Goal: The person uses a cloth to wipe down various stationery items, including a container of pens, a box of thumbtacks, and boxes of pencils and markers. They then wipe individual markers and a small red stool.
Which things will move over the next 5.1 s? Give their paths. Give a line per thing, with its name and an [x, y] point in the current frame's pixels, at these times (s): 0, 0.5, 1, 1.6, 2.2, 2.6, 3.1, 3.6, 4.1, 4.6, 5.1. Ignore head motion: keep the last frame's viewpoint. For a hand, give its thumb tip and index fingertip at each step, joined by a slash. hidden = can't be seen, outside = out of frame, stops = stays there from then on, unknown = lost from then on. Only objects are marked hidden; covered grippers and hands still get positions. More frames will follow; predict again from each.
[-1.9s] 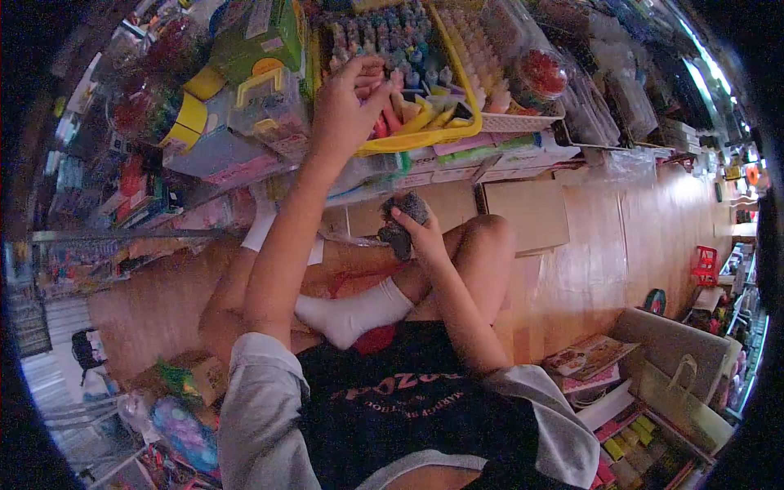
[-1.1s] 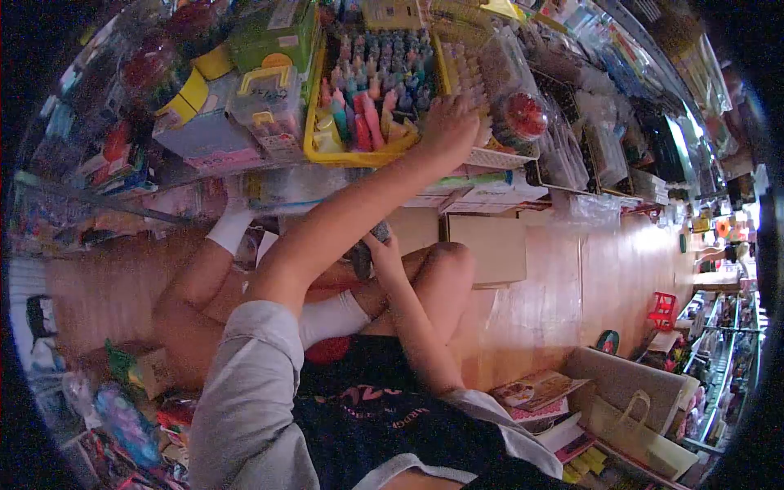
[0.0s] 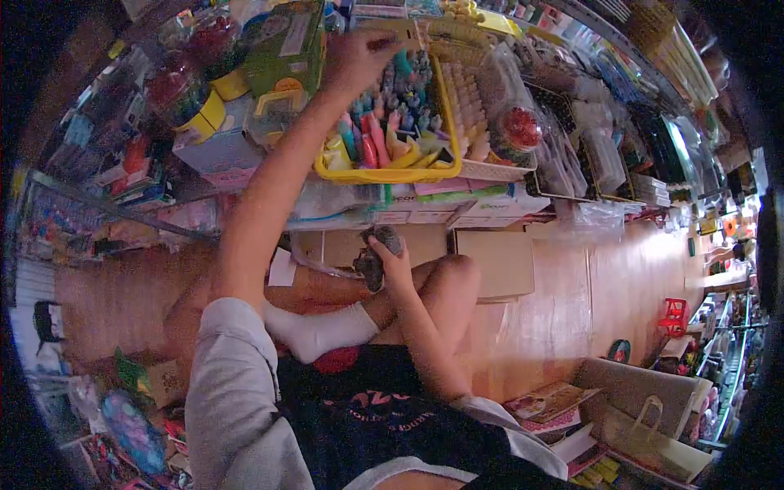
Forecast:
gray cloth: [379, 254] [374, 261] [318, 288] [298, 296] [376, 249] [369, 246] [362, 245] [359, 249] [361, 251] [368, 265] [412, 270]
teal marker: [402, 59] [340, 273] [327, 305] [316, 263] [302, 196] [423, 79] [429, 104] hidden hidden hidden hidden
left hand: [400, 44]/[392, 35] [327, 247]/[327, 239] [302, 286]/[306, 276] [270, 278]/[271, 276] [267, 192]/[267, 180] [421, 58]/[417, 52] [431, 85]/[434, 80] [441, 104]/[437, 100] [422, 102]/[422, 88] [323, 345]/[315, 329] [343, 352]/[333, 325]
right hand: [373, 239]/[378, 233] [393, 242]/[372, 238] [312, 297]/[308, 257] [298, 311]/[286, 275] [373, 243]/[380, 230] [361, 251]/[373, 231] [356, 250]/[367, 233] [352, 252]/[362, 233] [352, 253]/[365, 237] [379, 243]/[384, 238] [422, 260]/[443, 247]

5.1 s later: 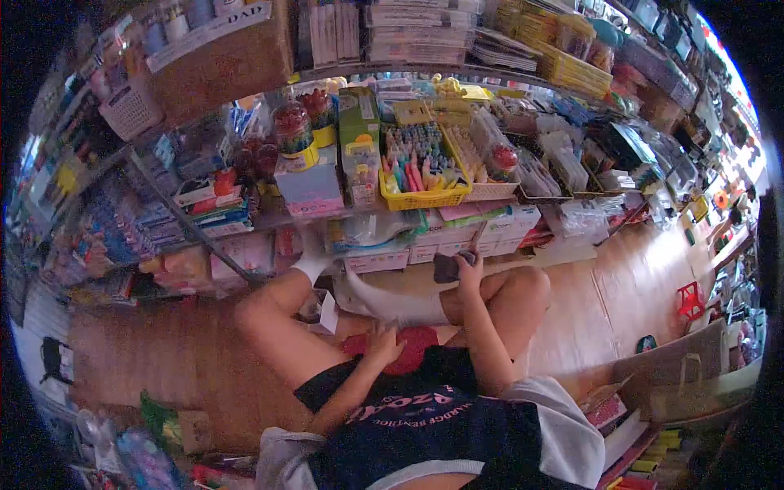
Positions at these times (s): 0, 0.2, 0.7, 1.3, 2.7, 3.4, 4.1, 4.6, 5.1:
gray cloth: [451, 266] [464, 265] [459, 278] [471, 271] [567, 354] [560, 321] [464, 345] [473, 346] [481, 347]
small red plastic stool: [402, 349] [402, 349] [402, 349] [402, 349] [422, 355] [409, 360] [388, 377] [403, 349] [433, 364]
left hand: [404, 342]/[394, 318] [401, 333]/[388, 310] [414, 343]/[407, 327] [431, 348]/[437, 333] [450, 319]/[434, 313] [416, 368]/[399, 373] [368, 376]/[354, 379] [371, 342]/[350, 343] [409, 365]/[387, 361]
right hand: [457, 255]/[470, 245] [477, 256]/[486, 246] [488, 270]/[480, 266] [493, 270]/[486, 267] [574, 334]/[573, 335] [551, 321]/[556, 315] [449, 349]/[455, 341] [423, 319]/[426, 317] [452, 331]/[452, 329]

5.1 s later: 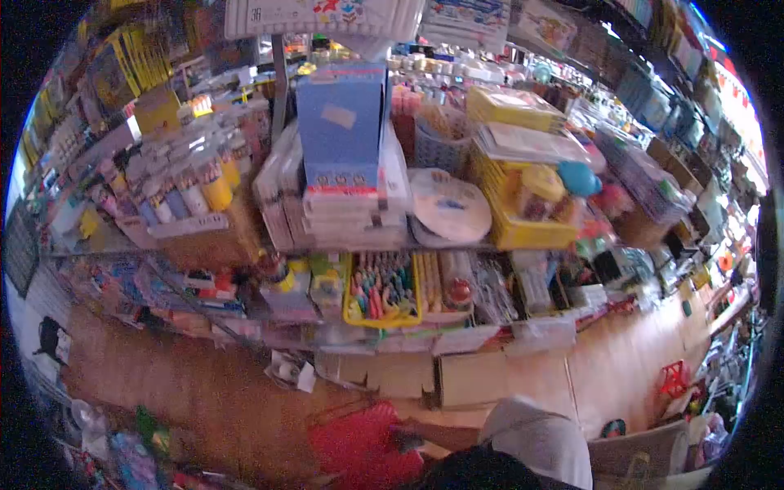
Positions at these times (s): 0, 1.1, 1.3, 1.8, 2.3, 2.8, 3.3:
gray cloth: [408, 440] [535, 400] [545, 400] [563, 392] [601, 379] [616, 357] [608, 364]
small red plastic stool: [364, 446] [497, 436] [512, 438] [550, 432] [587, 412] [609, 382] [599, 380]
left hand: [344, 444]/[332, 435] [515, 475]/[490, 467] [533, 466]/[502, 468] [578, 449]/[554, 457] [603, 433]/[585, 436] [622, 397]/[609, 402] [613, 395]/[603, 401]
right hand: [385, 425]/[388, 421] [523, 390]/[514, 394] [531, 393]/[524, 395] [551, 390]/[543, 393] [591, 378]/[586, 381] [609, 359]/[603, 357] [603, 360]/[595, 357]

